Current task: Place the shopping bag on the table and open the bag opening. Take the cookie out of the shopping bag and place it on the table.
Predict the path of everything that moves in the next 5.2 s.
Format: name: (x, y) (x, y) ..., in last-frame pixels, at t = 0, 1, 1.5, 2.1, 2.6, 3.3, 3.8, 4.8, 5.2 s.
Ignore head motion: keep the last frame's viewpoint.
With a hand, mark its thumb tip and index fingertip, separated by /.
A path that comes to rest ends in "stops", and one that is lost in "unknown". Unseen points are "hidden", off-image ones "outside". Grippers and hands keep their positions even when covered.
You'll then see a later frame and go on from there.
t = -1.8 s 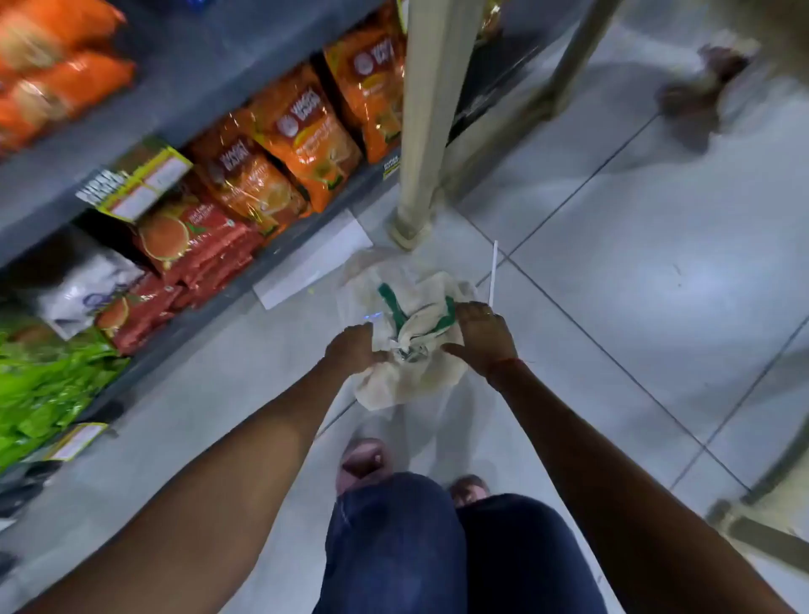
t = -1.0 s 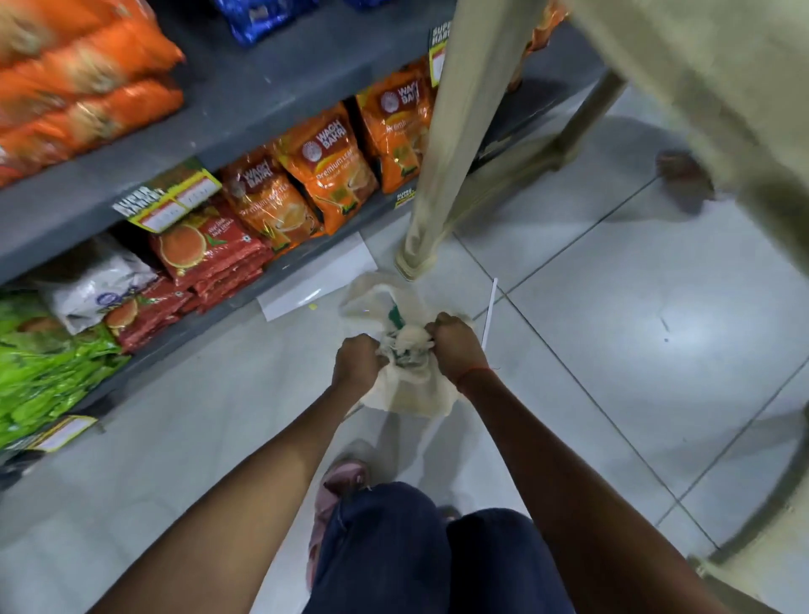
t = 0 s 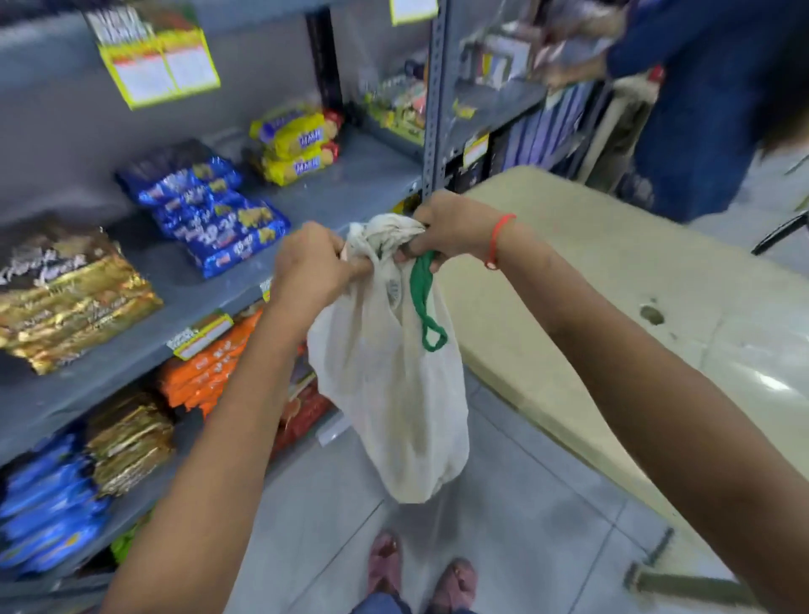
white cloth shopping bag with green handles: (394, 361) (505, 240) (487, 272) (500, 274) (496, 277) (491, 275) (486, 283) (483, 274) (489, 272)
blue 20-20 cookie pack: hidden hidden hidden hidden hidden (490, 243) (490, 243) (495, 236) (564, 196)
left hand: (364, 262)/(338, 279) (497, 194)/(478, 202) (483, 261)/(478, 244) (479, 245)/(473, 235) (446, 231)/(442, 227) (487, 200)/(486, 205) (452, 255)/(486, 211) (500, 238)/(489, 225) (554, 195)/(535, 182)
right hand: (403, 259)/(429, 244) (535, 192)/(540, 190) (503, 271)/(519, 245) (541, 270)/(556, 258) (581, 267)/(593, 270) (505, 283)/(514, 301) (510, 282)/(558, 252) (495, 248)/(498, 247) (571, 199)/(583, 208)

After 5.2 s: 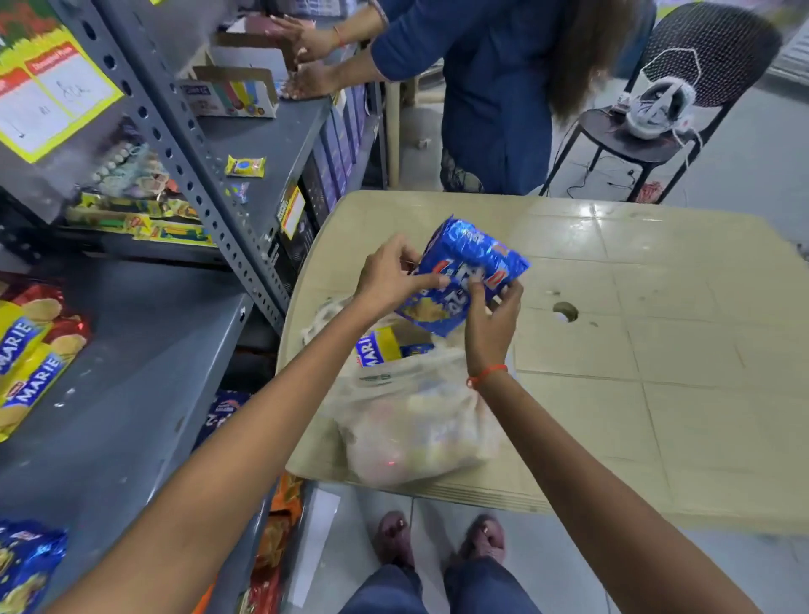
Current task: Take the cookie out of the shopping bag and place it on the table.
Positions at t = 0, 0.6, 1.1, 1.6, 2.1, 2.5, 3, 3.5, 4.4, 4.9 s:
white cloth shopping bag with green handles: (411, 399) (411, 399) (431, 370) (419, 377) (419, 377) (419, 377) (419, 377) (419, 377) (417, 372) (420, 381)
blue 20-20 cookie pack: (461, 275) (585, 328) (577, 322) stops
yellow Marie biscuit pack: (383, 344) (383, 344) (383, 344) (376, 360) (372, 341) (378, 339) (506, 383) (601, 431) (596, 409) (596, 409)
left hand: (452, 283)/(416, 268) (570, 338)/(563, 333) (452, 315)/(447, 317) (385, 397)/(349, 384) (362, 345)/(352, 355) (363, 306)/(365, 341) (488, 389)/(482, 384) (581, 433)/(573, 408) (396, 407)/(387, 383) (412, 429)/(385, 420)
right hand: (473, 277)/(486, 275) (606, 335)/(598, 323) (479, 314)/(467, 307) (389, 362)/(396, 349) (368, 340)/(375, 340) (380, 321)/(381, 333) (509, 368)/(514, 377) (595, 407)/(607, 416) (434, 378)/(416, 357) (458, 395)/(480, 373)

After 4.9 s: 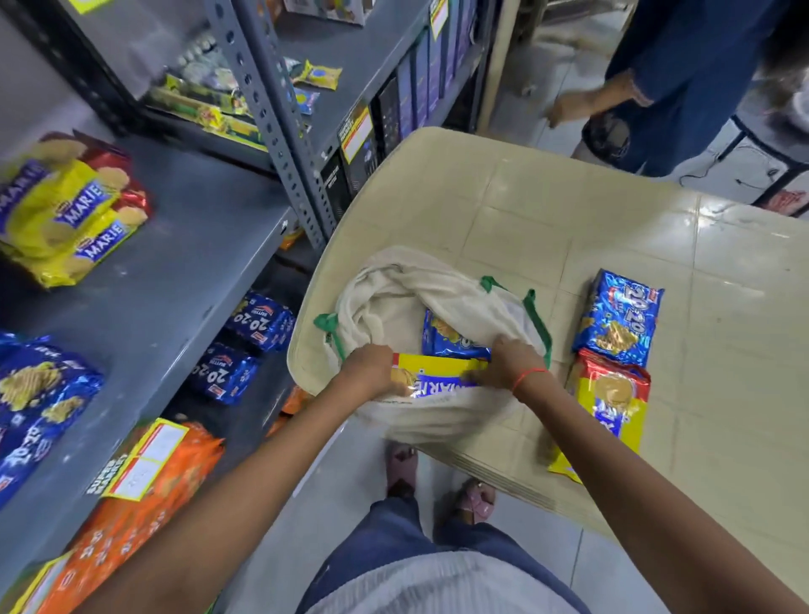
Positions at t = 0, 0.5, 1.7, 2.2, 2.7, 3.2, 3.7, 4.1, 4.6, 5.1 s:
blue 20-20 cookie pack: (453, 339) (476, 326) (473, 306) (650, 342) (711, 359) stops
yellow Marie biscuit pack: (436, 377) (436, 377) (436, 377) (436, 377) (436, 377) (436, 377) (436, 377) (436, 377) (420, 306) (413, 301)
left hand: (412, 379)/(390, 364) (456, 341)/(441, 299) (468, 278)/(434, 304) (640, 347)/(636, 342) (701, 378)/(702, 348) (595, 315)/(599, 312) (419, 427)/(423, 344) (412, 379)/(424, 312) (426, 350)/(400, 351) (404, 328)/(388, 317)
right hand: (467, 361)/(498, 347) (517, 327)/(524, 314) (487, 295)/(468, 302) (677, 349)/(671, 354) (721, 383)/(725, 365) (630, 322)/(625, 317) (448, 397)/(434, 347) (447, 373)/(448, 327) (438, 318)/(462, 312) (412, 341)/(449, 304)

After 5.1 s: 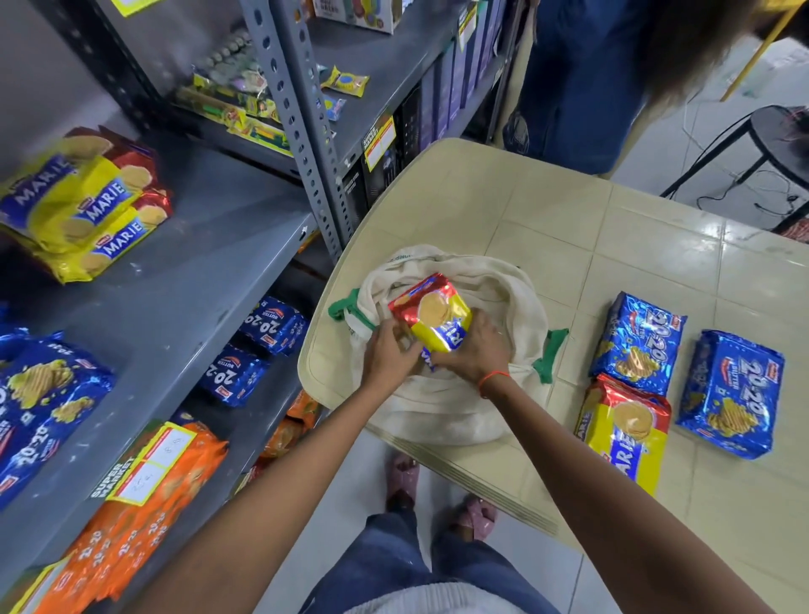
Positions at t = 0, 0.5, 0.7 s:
yellow Marie biscuit pack: (431, 317) (489, 271) (570, 294)
left hand: (419, 343)/(404, 330) (500, 285)/(463, 264) (581, 295)/(538, 280)
right hand: (427, 357)/(466, 320) (499, 292)/(530, 281) (593, 305)/(601, 301)

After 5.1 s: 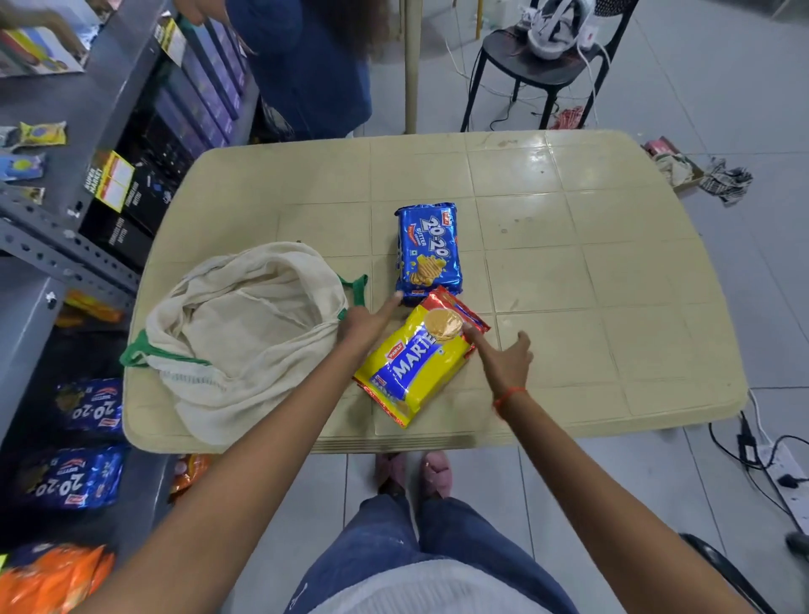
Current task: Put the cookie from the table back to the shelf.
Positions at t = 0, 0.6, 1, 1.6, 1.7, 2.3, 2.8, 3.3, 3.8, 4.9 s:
yellow Marie biscuit pack: hidden hidden (171, 347) outside outside outside stops
blue 20-20 cookie pack: (429, 249) (429, 249) (429, 249) (429, 249) (429, 249) (429, 249) (429, 249) (429, 257) (413, 258) outside
yellow Marie biscuit pack: (418, 354) (381, 352) (137, 310) outside outside outside stops
left hand: (398, 302)/(373, 328) (353, 352)/(361, 366) (30, 338)/(91, 358) outside outside outside (390, 260)/(388, 278) (430, 260)/(429, 282) (397, 260)/(398, 276) outside
right hand: (458, 325)/(504, 327) (399, 308)/(417, 312) (138, 261)/(186, 279) outside outside outside/(11, 260) (365, 208)/(382, 213) (418, 225)/(433, 208) (405, 218)/(427, 231) outside

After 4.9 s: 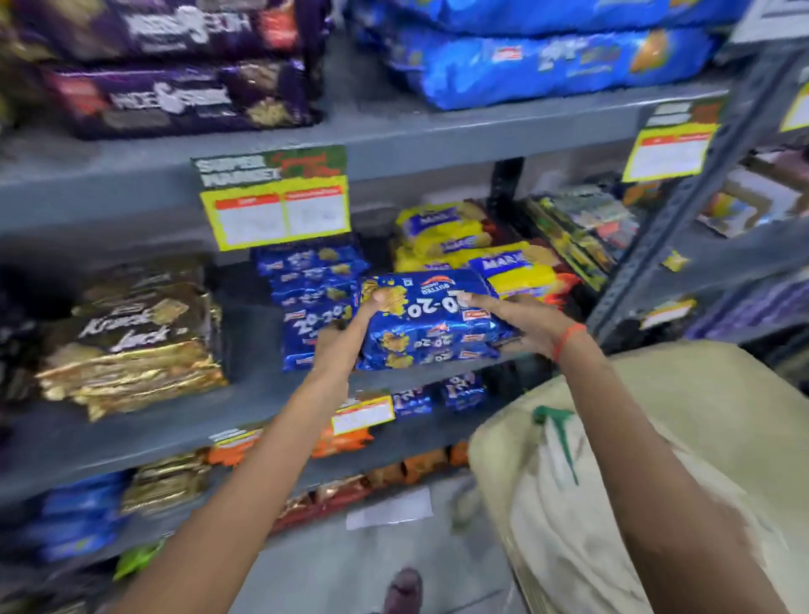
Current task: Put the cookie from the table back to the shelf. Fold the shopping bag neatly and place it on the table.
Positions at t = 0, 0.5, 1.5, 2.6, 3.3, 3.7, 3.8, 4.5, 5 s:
white cloth shopping bag with green handles: (607, 513) (607, 513) (607, 513) (632, 530) (649, 560) (645, 558) (641, 560) (640, 564) (712, 555)
blue 20-20 cookie pack: (427, 346) (326, 321) (302, 335) hidden hidden hidden hidden hidden hidden
blue 20-20 cookie pack: (427, 308) (332, 293) (348, 298) hidden hidden hidden hidden hidden hidden
left hand: (380, 289)/(372, 325) (287, 280)/(284, 309) (381, 301)/(363, 283) (612, 441)/(643, 404) (619, 462)/(595, 443) (600, 421)/(583, 416) (583, 419)/(568, 408) (573, 417)/(571, 426) (665, 360)/(667, 360)
right hand: (470, 304)/(472, 318) (350, 283)/(372, 301) (438, 302)/(442, 325) (611, 607)/(644, 576) (740, 612)/outside outside outside outside outside

